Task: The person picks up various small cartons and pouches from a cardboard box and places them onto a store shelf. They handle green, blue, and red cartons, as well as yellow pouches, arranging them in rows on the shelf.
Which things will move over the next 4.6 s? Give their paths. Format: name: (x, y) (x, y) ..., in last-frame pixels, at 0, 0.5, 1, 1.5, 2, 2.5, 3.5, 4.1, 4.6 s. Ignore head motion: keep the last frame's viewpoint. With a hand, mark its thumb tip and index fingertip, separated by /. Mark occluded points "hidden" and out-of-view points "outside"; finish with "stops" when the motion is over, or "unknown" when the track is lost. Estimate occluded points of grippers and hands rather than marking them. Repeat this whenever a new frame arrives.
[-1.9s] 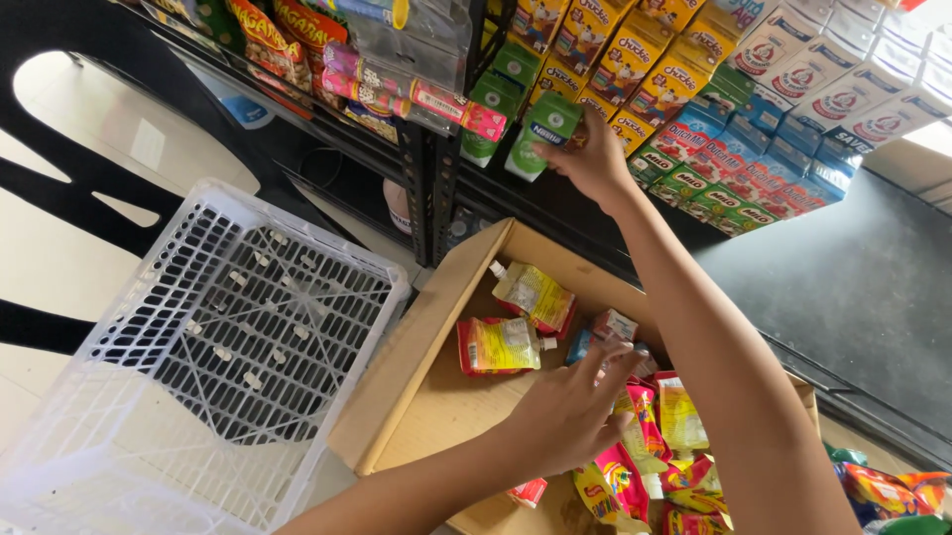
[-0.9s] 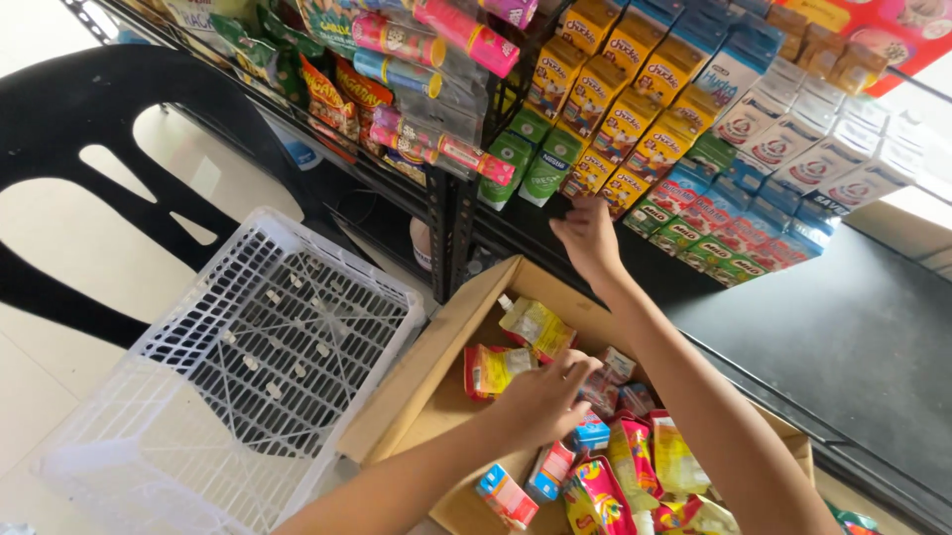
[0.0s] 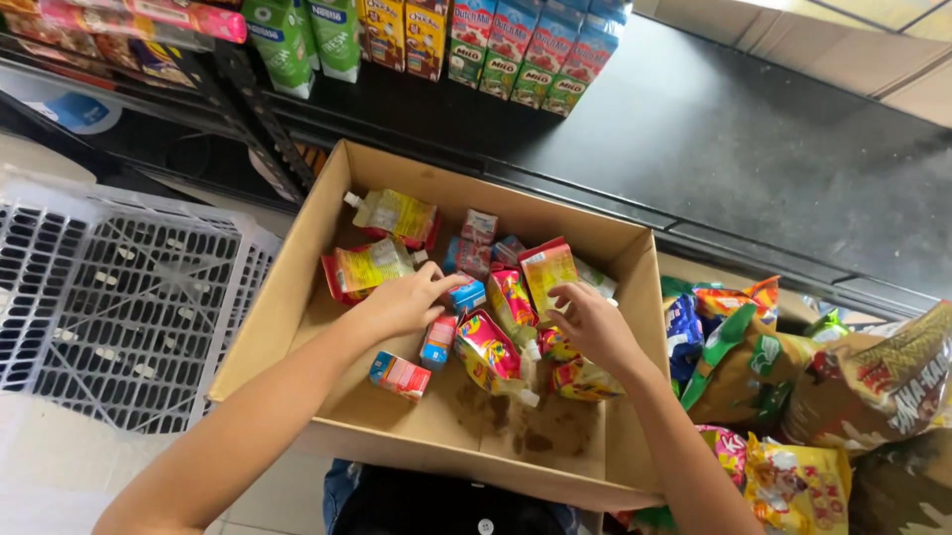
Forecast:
blue and red Dutch Mill carton: (466, 294) (458, 283) (475, 275) (433, 276) (409, 299) (417, 286) (521, 275) (500, 322) (505, 316)
blue and red Dutch Mill carton: (399, 374) (399, 374) (399, 374) (399, 374) (399, 374) (399, 374) (421, 383) (400, 247) (374, 237)
left hand: (443, 314)/(462, 282) (430, 313)/(468, 292) (448, 308)/(482, 292) (425, 300)/(417, 234) (362, 319)/(384, 278) (363, 271)/(393, 269) (403, 410)/(420, 363) (387, 273)/(388, 226) (379, 259)/(370, 212)
right hand: (550, 311)/(553, 296) (524, 330)/(521, 301) (506, 331)/(492, 312) (514, 337)/(502, 303) (487, 319)/(459, 274) (393, 343)/(432, 270) (524, 304)/(529, 282) (508, 326)/(517, 311) (514, 322)/(521, 306)

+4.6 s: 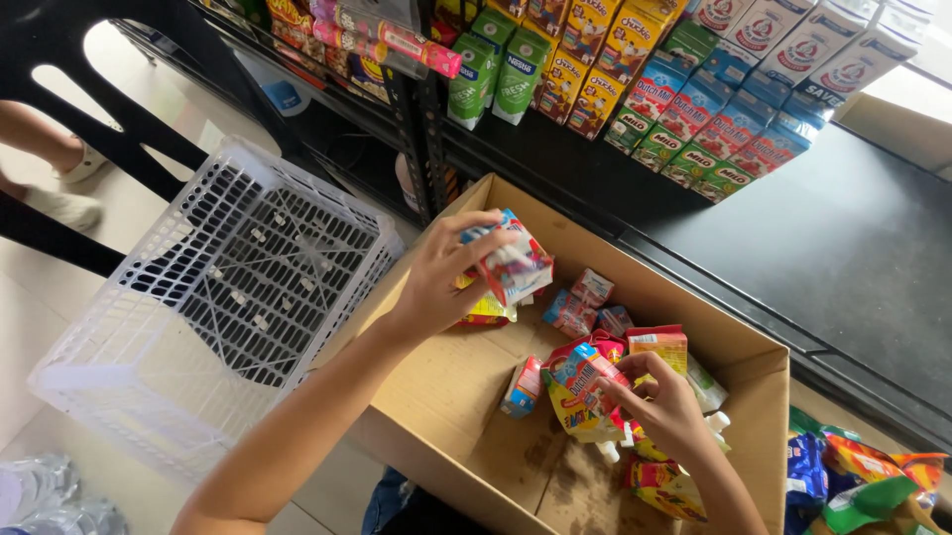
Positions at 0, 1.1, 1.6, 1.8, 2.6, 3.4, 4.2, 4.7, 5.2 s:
green Nestle milk carton: (705, 386) (705, 386) (699, 382) (697, 380) (690, 374) (726, 357) (635, 395) (663, 396) (620, 361)
blue and red Dutch Mill carton: (592, 377) (622, 452) (625, 469) stops
blue and red Dutch Mill carton: (507, 259) (470, 345) (477, 344) (476, 346) (468, 347) hidden (473, 348) stops
yellow spouted pouch with red base: (657, 349) (657, 349) (667, 368) (658, 369) (667, 353) stops
left hand: (502, 280)/(512, 235) (467, 355)/(452, 328) (470, 359)/(457, 330) (468, 362)/(456, 334) (455, 357)/(458, 333) (604, 386)/(605, 350) (656, 434)/(652, 357) (650, 438)/(672, 344) (652, 420)/(639, 344)
right hand: (605, 385)/(615, 372) (637, 437)/(629, 424) (667, 356)/(694, 336) (658, 353)/(689, 328) (678, 392)/(688, 372) (728, 407)/(760, 356) (601, 413)/(653, 370) (626, 443)/(633, 380) (613, 420)/(660, 369)

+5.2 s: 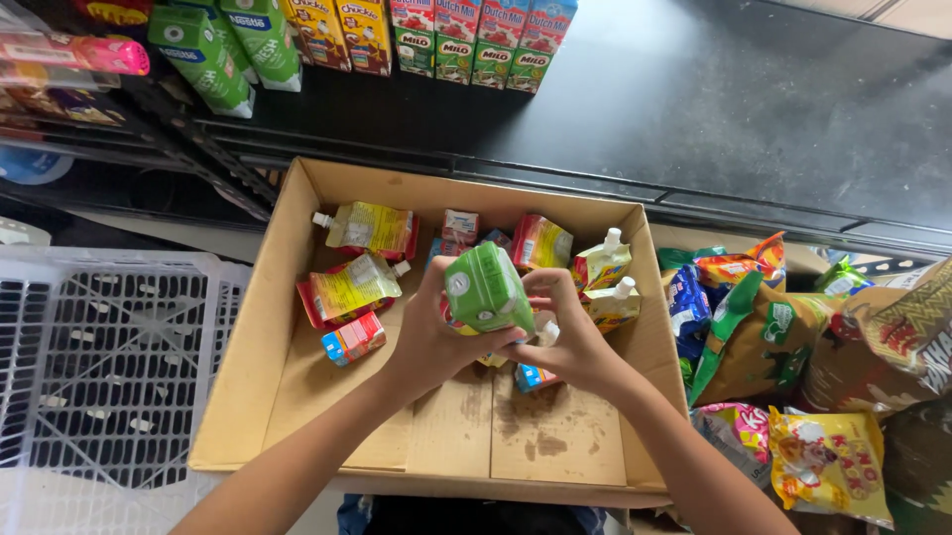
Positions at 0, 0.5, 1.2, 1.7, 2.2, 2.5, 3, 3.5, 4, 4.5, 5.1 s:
green Nestle milk carton: (486, 290) (508, 341) (628, 270) (647, 280) (641, 284) (637, 286) (632, 279) (504, 141) (288, 81) (273, 79) (265, 68)
left hand: (521, 342)/(486, 272) (525, 342)/(486, 300) (544, 367)/(515, 286) (537, 358)/(525, 298) (530, 353)/(522, 298) (525, 353)/(522, 298) (526, 351)/(519, 296) (547, 368)/(550, 317) (514, 344)/(492, 297) (495, 322)/(469, 280) (379, 218)/(357, 192)
right hand: (501, 348)/(523, 281) (495, 360)/(506, 280) (583, 282)/(607, 225) (603, 288)/(626, 230) (597, 292)/(621, 232) (592, 293)/(615, 232) (583, 284)/(605, 232) (478, 206)/(483, 164) (295, 123)/(299, 67) (277, 120)/(323, 44) (458, 152)/(460, 137)

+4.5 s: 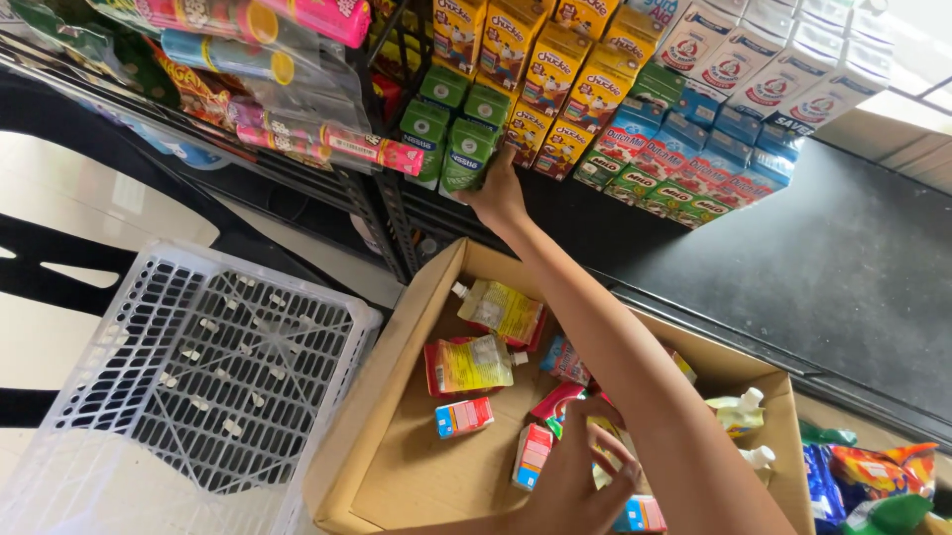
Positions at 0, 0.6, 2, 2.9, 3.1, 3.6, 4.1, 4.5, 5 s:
blue and red Dutch Mill carton: (464, 418) (464, 418) (464, 418) (464, 418) (464, 418) (531, 420) (637, 424) (615, 392) (583, 376)
blue and red Dutch Mill carton: (533, 456) (533, 456) (533, 456) (701, 458) (722, 426) (697, 443) (708, 438) (736, 424) (721, 420)
red and yellow spouted pouch: (633, 427) (633, 427) (596, 341) (560, 463) (561, 503) (580, 484) stops
left hand: (636, 473)/(614, 416) (553, 333)/(539, 303) (602, 363)/(584, 314) (561, 437)/(541, 407) (539, 475)/(542, 429) (481, 407)/(486, 378) (600, 423)/(627, 394) (602, 396)/(600, 349) (578, 347)/(589, 343)
right hand: (453, 190)/(514, 137) (636, 288)/(642, 275) (666, 419)/(649, 391) (710, 490)/(695, 429) (756, 440)/(724, 393) (682, 463)/(719, 424) (690, 461)/(728, 421) (764, 446)/(743, 396) (726, 426)/(717, 387)

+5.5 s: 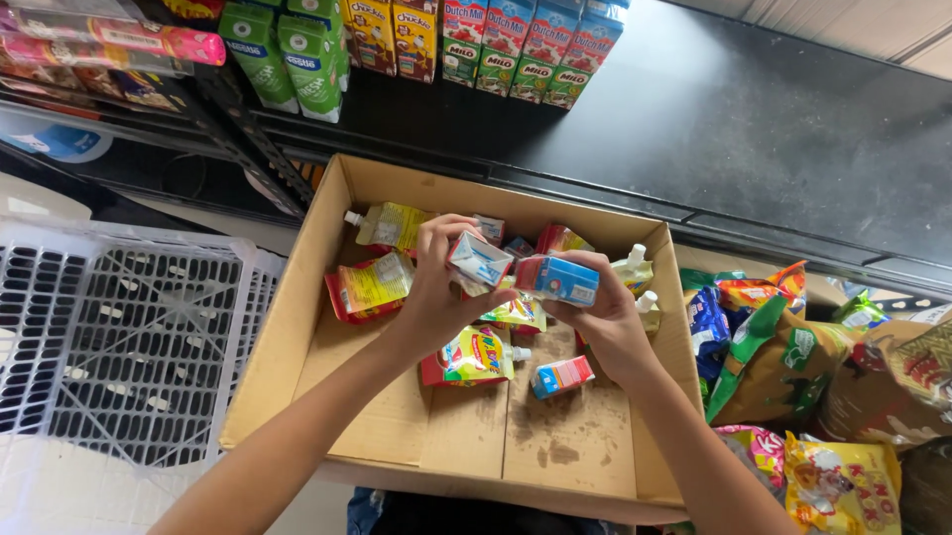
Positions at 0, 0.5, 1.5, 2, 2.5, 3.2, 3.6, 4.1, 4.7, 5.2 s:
blue and red Dutch Mill carton: (479, 262) (498, 287) (486, 268) (485, 262) (495, 284) (513, 303) (519, 310) (486, 308) (478, 300) (472, 300)
blue and red Dutch Mill carton: (558, 279) (555, 286) (561, 275) (571, 266) (569, 286) (572, 312) (587, 296) (548, 304) (567, 304) (562, 308)
left hand: (512, 294)/(472, 231) (516, 313)/(487, 256) (478, 268)/(485, 223) (504, 293)/(474, 214) (503, 304)/(492, 252) (517, 332)/(518, 278) (524, 345)/(520, 286) (482, 363)/(507, 297) (477, 347)/(491, 278) (476, 348)/(488, 278)
right hand: (549, 308)/(559, 263) (538, 319)/(548, 269) (569, 315)/(565, 251) (602, 274)/(587, 253) (557, 319)/(575, 262) (556, 338)/(554, 285) (550, 308)/(607, 256) (566, 331)/(565, 247) (557, 338)/(589, 281) (553, 340)/(583, 286)

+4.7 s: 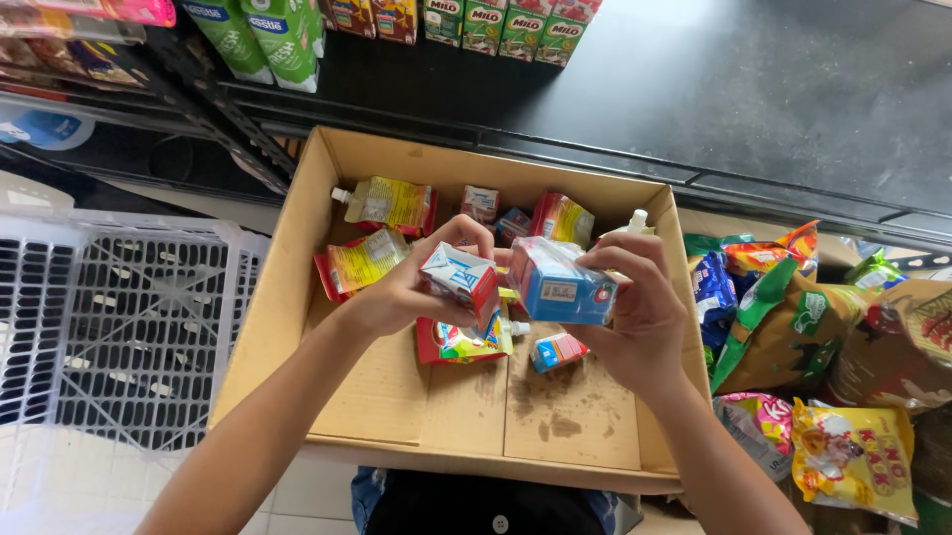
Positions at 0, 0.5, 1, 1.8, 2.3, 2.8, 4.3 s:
blue and red Dutch Mill carton: (460, 282) (456, 282) (478, 270) (508, 299) (506, 288) (444, 241) (516, 272)
blue and red Dutch Mill carton: (562, 281) (556, 286) (583, 178) outside outside outside outside
left hand: (470, 329)/(483, 256) (469, 330)/(480, 256) (493, 303)/(486, 254) (516, 330)/(510, 281) (512, 315)/(507, 270) (483, 264)/(458, 219) (483, 296)/(474, 240)
right hand: (555, 316)/(587, 255) (551, 318)/(580, 261) (574, 212)/(616, 165) outside outside (498, 97)/(488, 24) (516, 306)/(529, 239)

